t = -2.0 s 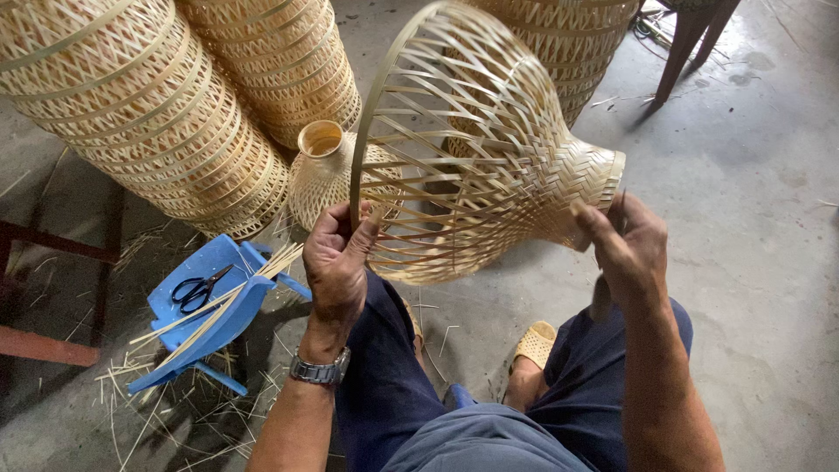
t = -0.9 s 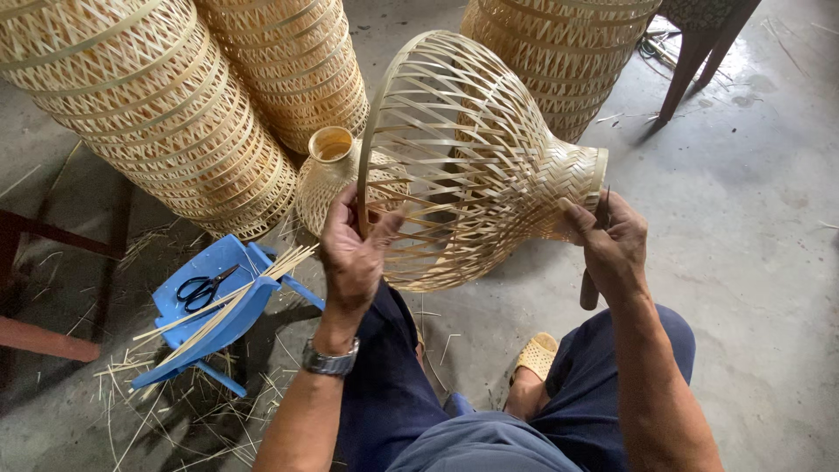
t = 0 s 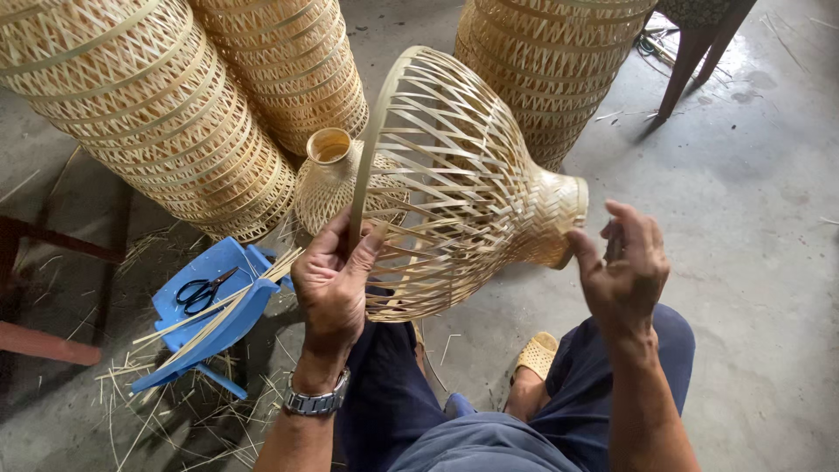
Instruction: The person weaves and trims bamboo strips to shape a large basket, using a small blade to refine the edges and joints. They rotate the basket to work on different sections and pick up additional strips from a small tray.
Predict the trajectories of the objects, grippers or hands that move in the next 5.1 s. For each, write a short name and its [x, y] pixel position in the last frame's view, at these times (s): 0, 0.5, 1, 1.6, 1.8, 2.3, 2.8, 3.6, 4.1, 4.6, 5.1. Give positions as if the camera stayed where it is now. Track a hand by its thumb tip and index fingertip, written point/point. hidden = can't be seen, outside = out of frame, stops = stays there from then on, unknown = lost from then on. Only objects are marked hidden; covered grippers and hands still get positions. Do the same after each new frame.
woven bamboo basket: [454, 187] [476, 200] [474, 202] [445, 194] [422, 190] [418, 187] [436, 229] [408, 260] [414, 224] [433, 223] [430, 226]
wooden-handled knife: [613, 246] [526, 255] [551, 268] [544, 283] [543, 281] [562, 283] [585, 273] [553, 307] [561, 283] [564, 285] [567, 292]
left hand: [378, 237]/[365, 199] [410, 236]/[405, 196] [401, 233]/[401, 196] [350, 238]/[345, 198] [306, 243]/[305, 203] [302, 245]/[307, 213] [343, 280]/[340, 248] [301, 304]/[307, 281] [321, 284]/[326, 257] [334, 276]/[348, 245] [355, 280]/[354, 263]
right hand: [570, 228]/[607, 205] [481, 265]/[486, 228] [470, 261]/[486, 235] [437, 272]/[444, 239] [492, 275]/[513, 248] [528, 246]/[527, 234] [556, 226]/[552, 221] [518, 274]/[518, 261] [533, 256]/[538, 242] [550, 249]/[551, 241] [548, 259]/[550, 247]

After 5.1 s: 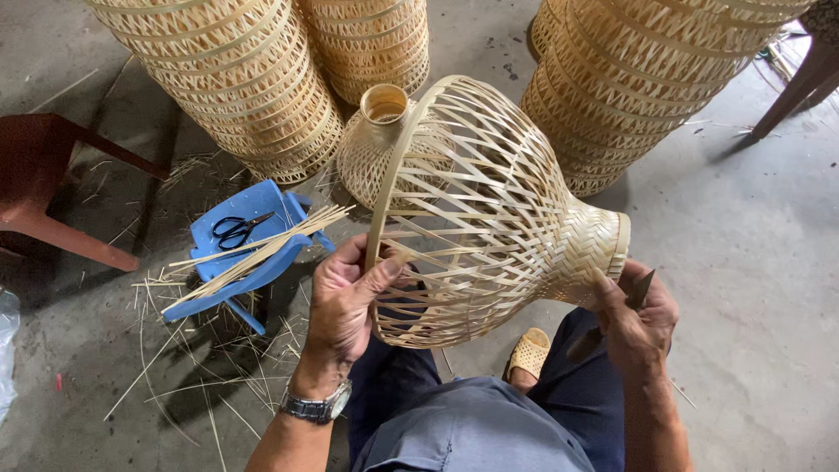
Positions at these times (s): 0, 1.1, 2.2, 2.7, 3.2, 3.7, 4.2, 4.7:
woven bamboo basket: [481, 216] [476, 215] [467, 213] [465, 214] [467, 214] [460, 214] [468, 207] [497, 189]
wooden-handled knife: [613, 317] [558, 336] [540, 309] [527, 308] [536, 309] [582, 309] [618, 308] [638, 298]
left hand: [392, 263]/[394, 242] [389, 270]/[391, 250] [379, 273]/[386, 242] [372, 270]/[378, 237] [374, 272]/[381, 239] [363, 268]/[370, 235] [364, 262]/[369, 230] [363, 244]/[380, 212]
right hand: [601, 278]/[604, 264] [512, 317]/[537, 279] [462, 299]/[464, 255] [470, 297]/[484, 256] [456, 298]/[461, 261] [550, 271]/[574, 249] [590, 265]/[591, 251] [622, 253]/[620, 238]

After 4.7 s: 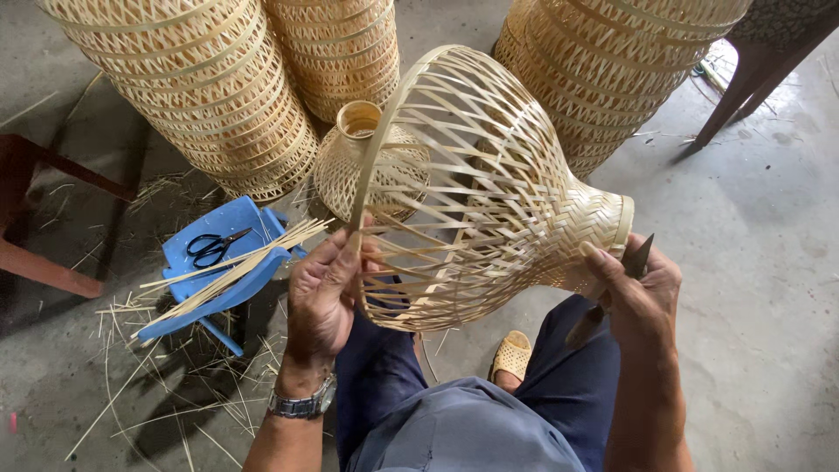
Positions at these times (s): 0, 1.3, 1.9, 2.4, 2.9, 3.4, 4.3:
woven bamboo basket: [475, 194] [489, 165] [491, 149] [487, 160] [427, 230] [413, 261] [408, 258]
wooden-handled knife: [611, 291] [624, 267] [606, 269] [605, 270] [586, 235] [547, 354] [553, 378]
left hand: [348, 252]/[363, 220] [373, 205]/[379, 194] [353, 217]/[374, 194] [362, 212]/[373, 212] [307, 263]/[394, 238] [330, 312]/[385, 273] [349, 279]/[386, 248]
right hand: [593, 250]/[591, 236] [589, 239]/[594, 234] [594, 238]/[593, 234] [592, 238]/[586, 237] [556, 230]/[560, 227] [490, 351]/[491, 319] [543, 301]/[528, 268]

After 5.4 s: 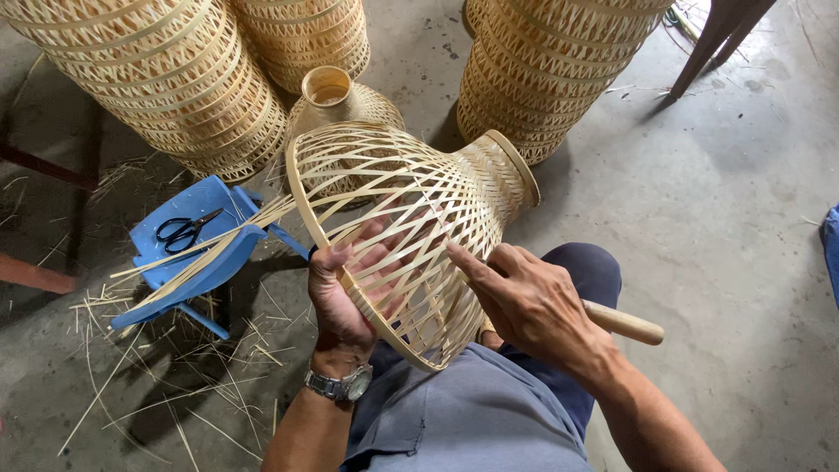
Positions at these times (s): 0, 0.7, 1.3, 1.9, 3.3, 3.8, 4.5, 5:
woven bamboo basket: [404, 233] [404, 236] [410, 234] [414, 228] [474, 123] [471, 136] [470, 147] [469, 138]
wooden-handled knife: [577, 308] [596, 274] [510, 312] [614, 265] [599, 231] [606, 243] [603, 250] [606, 250]
left hand: [343, 248]/[380, 222] [329, 248]/[383, 213] [335, 258]/[378, 233] [315, 282]/[371, 250] [374, 209]/[332, 171] [403, 168]/[330, 93] [387, 183]/[325, 106] [378, 182]/[315, 107]
right hand: [474, 285]/[448, 246] [549, 242]/[578, 193] [450, 309]/[464, 276] [551, 232]/[581, 201] [543, 208]/[551, 202] [542, 236]/[545, 228] [538, 256]/[532, 237] [544, 256]/[542, 237]

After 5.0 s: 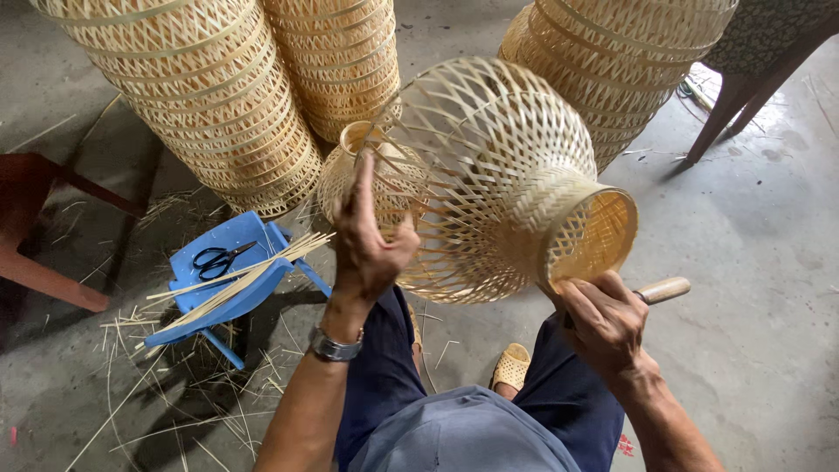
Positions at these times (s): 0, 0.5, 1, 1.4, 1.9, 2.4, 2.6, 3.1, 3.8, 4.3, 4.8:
woven bamboo basket: [496, 186] [494, 182] [522, 178] [521, 180] [515, 182] [490, 193] [489, 180] [503, 160] [627, 219] [572, 183] [532, 180]
wooden-handled knife: [623, 300] [600, 311] [579, 300] [574, 310] [591, 317] [630, 298] [614, 309] [591, 294] hidden hidden hidden
left hand: [408, 219]/[359, 151] [391, 200]/[377, 186] [446, 227]/[383, 157] [441, 229]/[385, 151] [427, 234]/[367, 151] [351, 193]/[371, 214] [357, 218]/[369, 219] [373, 239]/[380, 235] [424, 264]/[424, 222] [418, 260]/[398, 199] [429, 297]/[386, 230]
right hand: [562, 301]/[560, 282] [537, 291]/[568, 288] [558, 279]/[570, 288] [545, 287]/[566, 302] [533, 294]/[555, 302] [564, 298]/[565, 276] [545, 296]/[563, 273] [594, 254]/[591, 243] [597, 234]/[588, 232] [583, 247]/[575, 249] [573, 254]/[568, 260]

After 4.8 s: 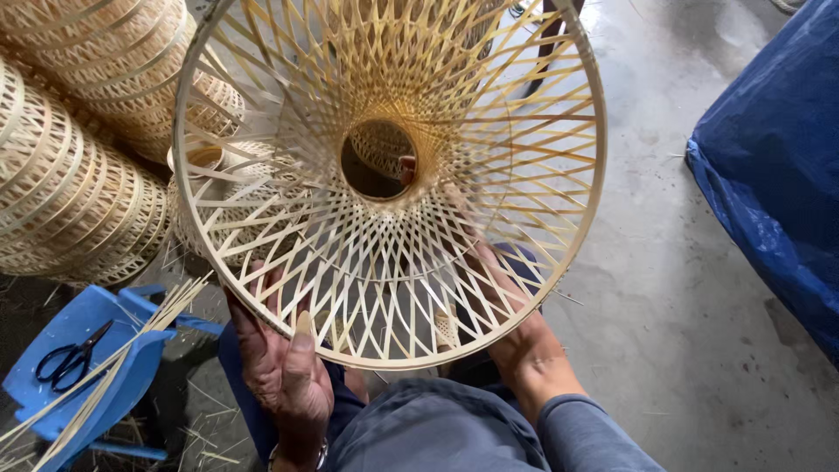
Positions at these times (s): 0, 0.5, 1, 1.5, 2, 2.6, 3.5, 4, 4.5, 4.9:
woven bamboo basket: [388, 164] [401, 164] [401, 171] [387, 130] [244, 160] [214, 159] [214, 174] [214, 174] [236, 182] [231, 178]
wooden-handled knife: hidden hidden hidden [500, 194] [369, 130] [274, 120] [416, 295] [413, 316] [406, 294] [432, 260]
left hand: [308, 333]/[233, 276] [197, 335]/[198, 273] [205, 318]/[224, 273] [287, 312]/[242, 291] [294, 313]/[248, 293] [306, 319]/[266, 304] [303, 310]/[264, 290] [274, 179]/[259, 153] [231, 168]/[232, 171] [267, 174]/[257, 141]
right hand: [471, 214]/[468, 220] [479, 216]/[478, 226] [482, 217]/[483, 229] [505, 134]/[503, 147] [299, 108]/[313, 112] [221, 137]/[227, 139] [391, 270]/[387, 285] [405, 300]/[408, 298] [422, 275]/[426, 269] [428, 264]/[430, 256]

